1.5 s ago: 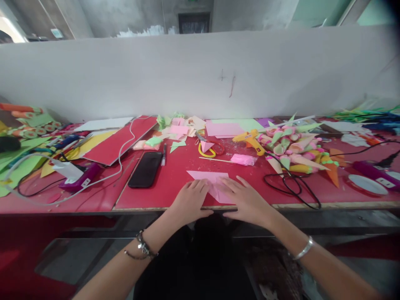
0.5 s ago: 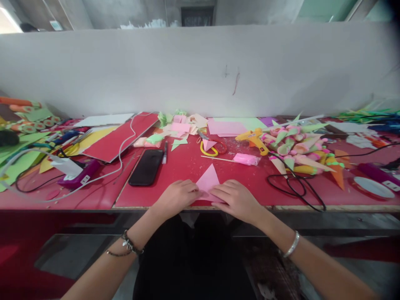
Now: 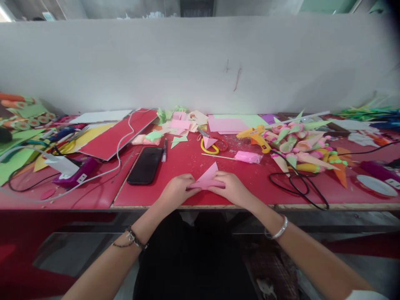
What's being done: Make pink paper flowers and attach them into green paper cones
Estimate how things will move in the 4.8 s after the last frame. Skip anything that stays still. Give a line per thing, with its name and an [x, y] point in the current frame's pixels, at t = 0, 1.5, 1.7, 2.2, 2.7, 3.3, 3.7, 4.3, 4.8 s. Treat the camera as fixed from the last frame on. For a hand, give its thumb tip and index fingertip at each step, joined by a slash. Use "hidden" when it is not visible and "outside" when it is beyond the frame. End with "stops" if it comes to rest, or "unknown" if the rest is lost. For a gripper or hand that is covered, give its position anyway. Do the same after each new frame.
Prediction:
pink folding paper: [208, 178] [204, 180] [205, 179] [207, 180] [205, 180] [206, 174] [219, 178] stops
left hand: [200, 188]/[196, 190] [180, 195]/[195, 191] [176, 196]/[193, 191] [170, 196]/[189, 191] [171, 198]/[190, 191] [197, 184]/[201, 178] [207, 186]/[204, 181] [210, 180]/[207, 170] [210, 179]/[207, 174]
right hand: [208, 186]/[209, 188] [214, 185]/[203, 175] [218, 192]/[200, 191] [240, 195]/[220, 190] [214, 185]/[205, 171] [218, 174]/[213, 180] [224, 165]/[218, 171] [218, 168]/[215, 167] [219, 171]/[214, 170]

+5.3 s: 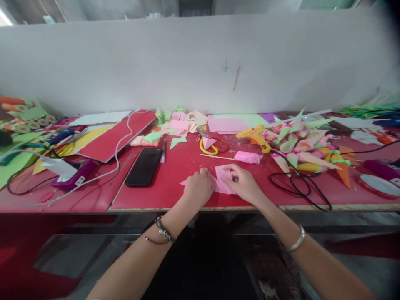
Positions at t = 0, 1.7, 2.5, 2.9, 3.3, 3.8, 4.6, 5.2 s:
pink folding paper: [220, 181] [203, 180] [201, 181] [200, 180] [201, 180] [200, 183] [206, 180] [208, 183]
left hand: [209, 180]/[206, 172] [172, 124]/[171, 123] [139, 178]/[131, 159] stops
right hand: [224, 177]/[223, 171] [217, 181]/[211, 175] [215, 181]/[210, 180] [215, 181]/[210, 180] [215, 181]/[209, 179] [211, 188]/[208, 171] [211, 186]/[208, 169] [228, 192]/[210, 179]

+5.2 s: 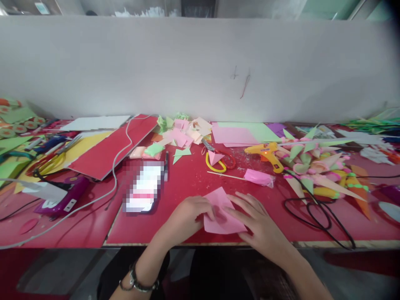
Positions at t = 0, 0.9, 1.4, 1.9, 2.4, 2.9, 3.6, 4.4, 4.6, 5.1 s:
pink folding paper: [221, 212] [220, 217] [220, 218] [217, 210] [216, 208] [216, 208] [214, 209] [215, 209] [217, 209] [227, 206]
left hand: [196, 218]/[213, 223] [211, 227]/[218, 219] [207, 233]/[214, 225] [205, 217]/[204, 219] [203, 209]/[200, 218] [204, 207]/[198, 215] [198, 216]/[209, 205] [195, 217]/[211, 201] [196, 218]/[211, 201] [205, 226]/[221, 210]
right hand: [242, 222]/[222, 207] [239, 224]/[219, 217] [236, 228]/[223, 223] [231, 210]/[239, 222] [230, 207]/[238, 219] [231, 205]/[236, 217] [227, 209]/[220, 204] [240, 230]/[223, 222] [257, 232]/[236, 222] [246, 229]/[236, 217]

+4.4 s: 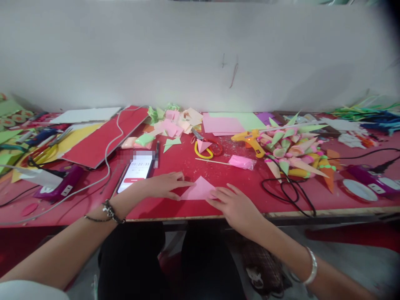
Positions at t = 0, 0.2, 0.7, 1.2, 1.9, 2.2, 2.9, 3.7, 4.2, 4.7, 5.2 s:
pink folding paper: [199, 190] [201, 190] [209, 186] [209, 199] [213, 204] [211, 206] [201, 209] [199, 187] [200, 185] [202, 173] [194, 144]
left hand: [181, 197]/[196, 184] [182, 198]/[196, 184] [190, 203]/[203, 190] [203, 220]/[206, 206] [210, 209]/[205, 209] [202, 203]/[202, 202] [195, 204]/[190, 207] [197, 190]/[202, 186] [197, 192]/[192, 197] [185, 169]/[184, 177] [183, 149]/[184, 142]
right hand: [220, 206]/[206, 200] [234, 207]/[217, 200] [224, 204]/[217, 196] [216, 218]/[209, 215] [224, 205]/[217, 205] [223, 193]/[219, 198] [201, 203]/[206, 208] [209, 190]/[207, 188] [203, 202]/[209, 168] [219, 184]/[211, 170] [207, 142]/[209, 149]

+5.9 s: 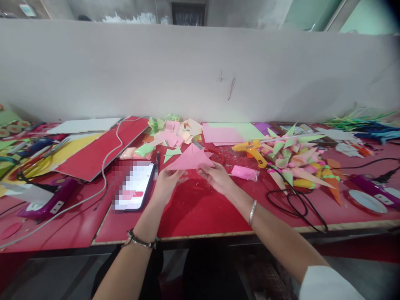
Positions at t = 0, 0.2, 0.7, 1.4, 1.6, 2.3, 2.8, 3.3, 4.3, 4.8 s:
pink folding paper: [191, 159] [193, 158] [192, 159] [191, 163] [190, 164] [189, 170] [190, 176] [190, 176] [197, 172] [196, 171]
left hand: [186, 168]/[186, 167] [194, 173]/[192, 170] [190, 168]/[190, 177] [193, 173]/[192, 177] [192, 175]/[192, 179] [193, 172]/[195, 176] [196, 173]/[203, 182] [197, 174]/[202, 182] [195, 177]/[188, 188] [189, 170]/[187, 183]
right hand: [202, 165]/[202, 164] [201, 165]/[201, 165] [198, 167]/[197, 168] [194, 171]/[196, 174] [193, 173]/[195, 173] [196, 170]/[195, 172] [203, 173]/[198, 168] [200, 172]/[198, 167] [196, 172]/[198, 177] [197, 170]/[201, 177]

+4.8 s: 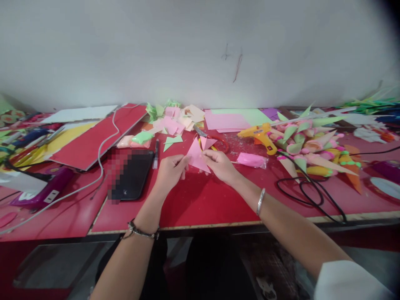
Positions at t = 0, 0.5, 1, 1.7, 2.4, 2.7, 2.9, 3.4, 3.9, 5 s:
left hand: [189, 157]/[187, 171] [186, 157]/[186, 169] [191, 158]/[192, 171] [194, 159]/[194, 173] [191, 158]/[195, 168] [196, 161]/[198, 172] [198, 163]/[200, 175] [200, 163]/[202, 171] [202, 168]/[201, 178] [196, 160]/[194, 178]
right hand: [198, 156]/[202, 164] [193, 174]/[192, 153] [197, 162]/[195, 162] [202, 155]/[203, 146] [197, 164]/[192, 161] [199, 158]/[206, 163] [199, 157]/[211, 159] [198, 159]/[206, 155] [200, 154]/[205, 165] [198, 155]/[202, 166]

